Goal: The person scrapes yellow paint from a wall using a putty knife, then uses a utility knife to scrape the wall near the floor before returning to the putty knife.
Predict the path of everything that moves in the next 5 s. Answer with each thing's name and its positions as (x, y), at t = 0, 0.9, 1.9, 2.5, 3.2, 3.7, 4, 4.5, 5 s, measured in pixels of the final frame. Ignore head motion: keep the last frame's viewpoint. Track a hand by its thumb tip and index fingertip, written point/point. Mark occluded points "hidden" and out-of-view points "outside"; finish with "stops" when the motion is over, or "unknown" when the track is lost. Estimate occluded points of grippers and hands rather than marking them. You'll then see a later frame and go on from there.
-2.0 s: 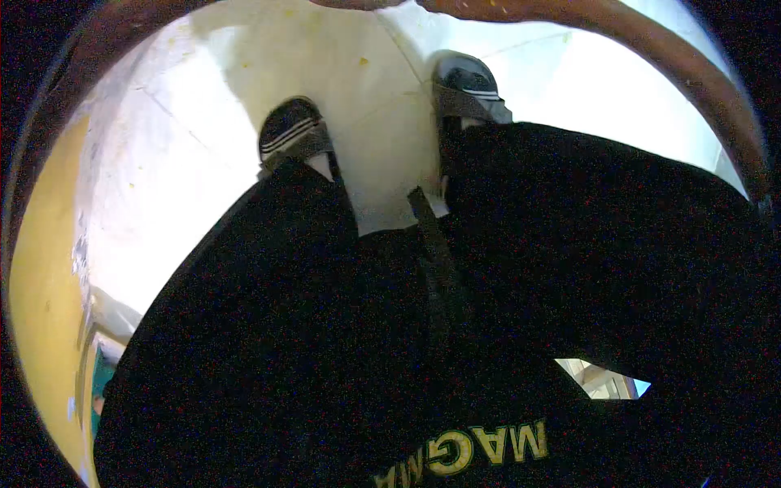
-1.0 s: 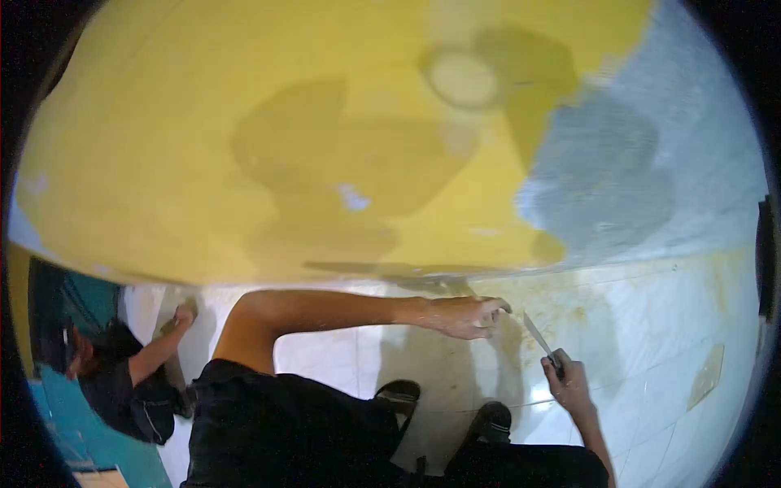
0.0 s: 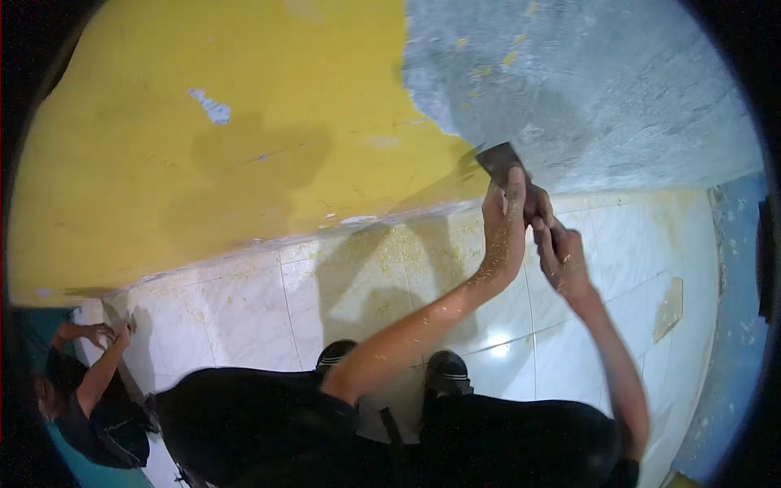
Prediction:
metal putty knife with black handle: (522, 189) (531, 178) (527, 175) (526, 176) (520, 171) (528, 180) (523, 177) (522, 178) (515, 175)
left hand: (514, 171)/(532, 193) (517, 146)/(533, 178) (512, 143)/(532, 181) (512, 148)/(537, 185) (516, 146)/(537, 139) (499, 141)/(536, 182) (490, 141)/(523, 185) (496, 145)/(524, 192) (496, 148)/(516, 173)
right hand: (538, 223)/(529, 218) (541, 213)/(537, 213) (539, 212)/(535, 217) (540, 216)/(535, 222) (546, 221)/(538, 235) (538, 224)/(533, 239) (536, 222)/(533, 229) (533, 228)/(531, 226) (526, 219)/(520, 234)

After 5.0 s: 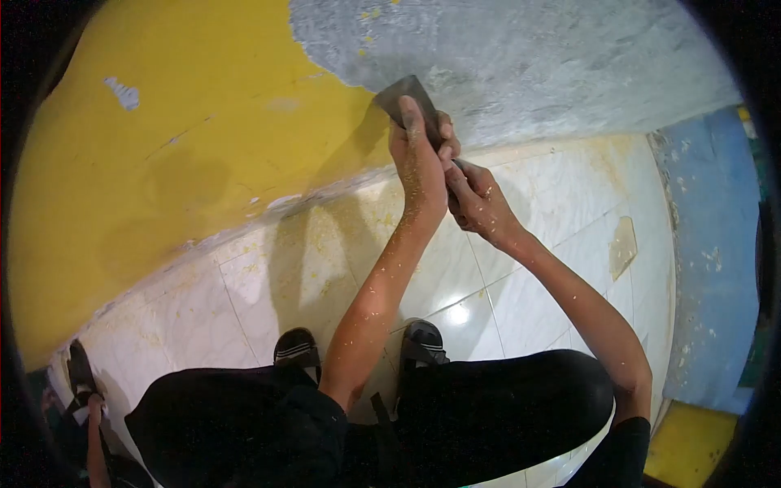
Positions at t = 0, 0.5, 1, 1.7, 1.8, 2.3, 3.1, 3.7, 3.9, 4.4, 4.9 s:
metal putty knife with black handle: (426, 124) (496, 208) (437, 240) (405, 418) (389, 391) (404, 362) (408, 328) (396, 355) (388, 331) (384, 343) (384, 344)
left hand: (401, 100)/(426, 123) (488, 140)/(507, 201) (436, 138)/(475, 199) (400, 439)/(415, 422) (378, 414)/(391, 408) (375, 383)/(395, 394) (392, 363)/(418, 366) (379, 396)/(383, 384) (377, 409)/(385, 400) (369, 394)/(377, 389) (372, 398)/(377, 391)
right hand: (445, 167)/(442, 185) (449, 235)/(463, 254) (401, 281)/(415, 290) (422, 368)/(407, 345) (419, 362)/(404, 341) (457, 348)/(445, 328) (412, 354)/(382, 334) (391, 368)/(386, 363) (388, 368)/(385, 367) (386, 370)/(382, 374) (387, 377)/(373, 374)

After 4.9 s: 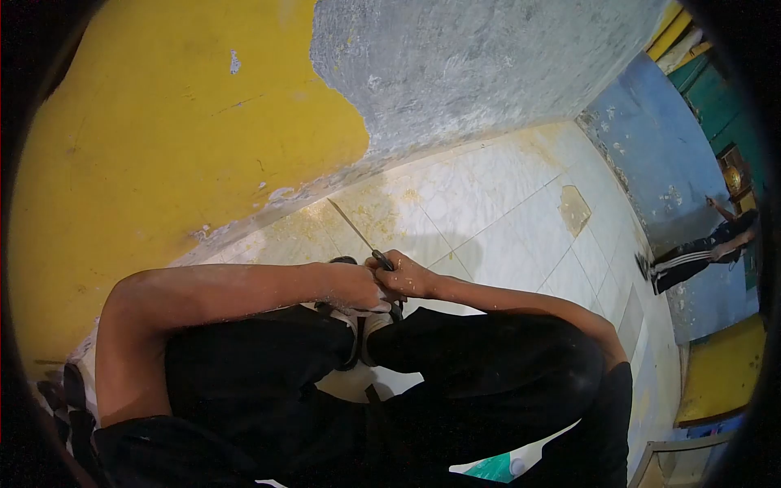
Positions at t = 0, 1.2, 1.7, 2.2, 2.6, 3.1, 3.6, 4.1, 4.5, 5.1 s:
metal putty knife with black handle: (370, 245) (368, 246) (368, 246) (368, 246) (366, 246) (365, 248) (366, 247) (362, 246) (379, 228) (385, 122)
left hand: (370, 311)/(373, 304) (365, 307)/(374, 303) (361, 305)/(371, 303) (363, 308)/(372, 305) (366, 308)/(371, 306) (362, 310)/(376, 306) (370, 310)/(372, 308) (364, 313)/(371, 311) (358, 313)/(360, 303) (294, 288)/(291, 288)
right hand: (377, 276)/(366, 282) (376, 276)/(366, 281) (376, 275)/(367, 281) (375, 275)/(365, 280) (375, 275)/(366, 281) (369, 274)/(371, 284) (378, 278)/(371, 285) (376, 277)/(371, 285) (387, 243)/(389, 243) (393, 136)/(399, 141)

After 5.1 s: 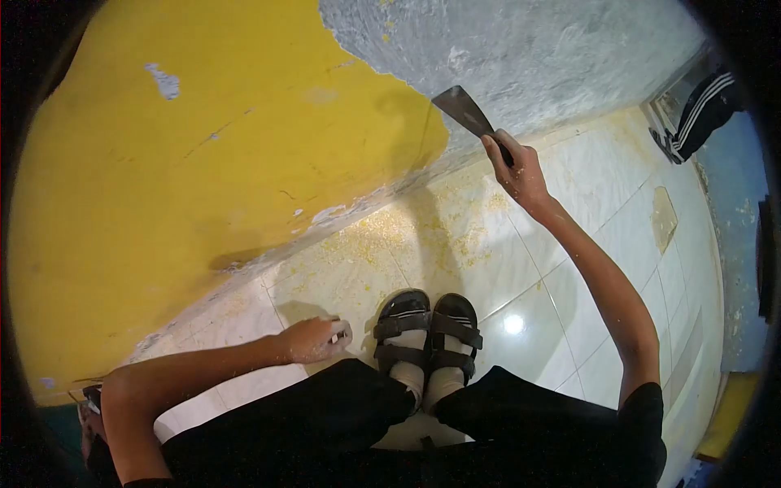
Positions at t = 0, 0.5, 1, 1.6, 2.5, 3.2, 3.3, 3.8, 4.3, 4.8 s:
metal putty knife with black handle: (475, 120) (483, 118) (472, 116) (468, 115) (452, 110) (446, 97) (461, 104) (459, 108) (459, 115) (442, 99)
left hand: (349, 345)/(347, 339) (443, 345)/(431, 347) (440, 333)/(433, 355) stops
right hand: (489, 144)/(496, 150) (489, 137)/(494, 139) (486, 138)/(491, 141) (481, 136)/(487, 143) (470, 131)/(470, 128) (458, 122)/(461, 121) (465, 126)/(467, 126) (460, 126)/(459, 126) (464, 135)/(466, 143) (456, 125)/(457, 125)

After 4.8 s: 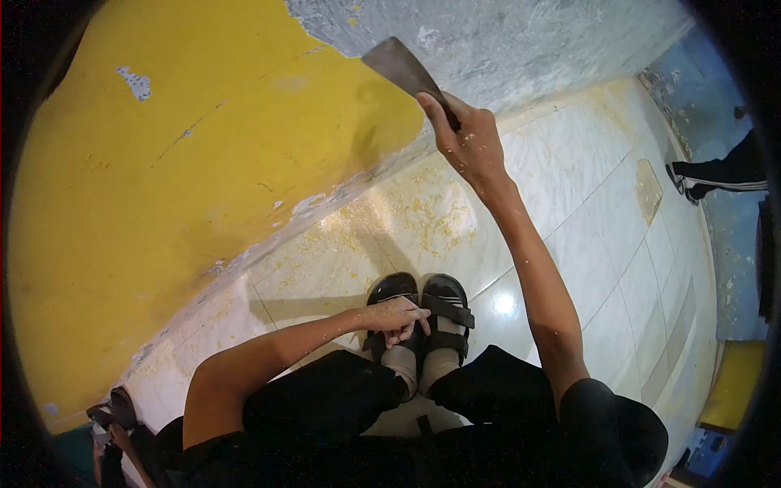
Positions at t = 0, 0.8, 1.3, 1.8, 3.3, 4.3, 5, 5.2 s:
metal putty knife with black handle: (414, 79) (407, 78) (435, 85) (438, 89) (431, 83) (382, 71) (427, 82) (430, 82)
right hand: (429, 103)/(430, 104) (422, 100)/(427, 101) (439, 104)/(443, 108) (441, 107)/(445, 111) (437, 101)/(441, 103) (406, 96)/(413, 91) (433, 102)/(437, 111) (438, 101)/(449, 119)

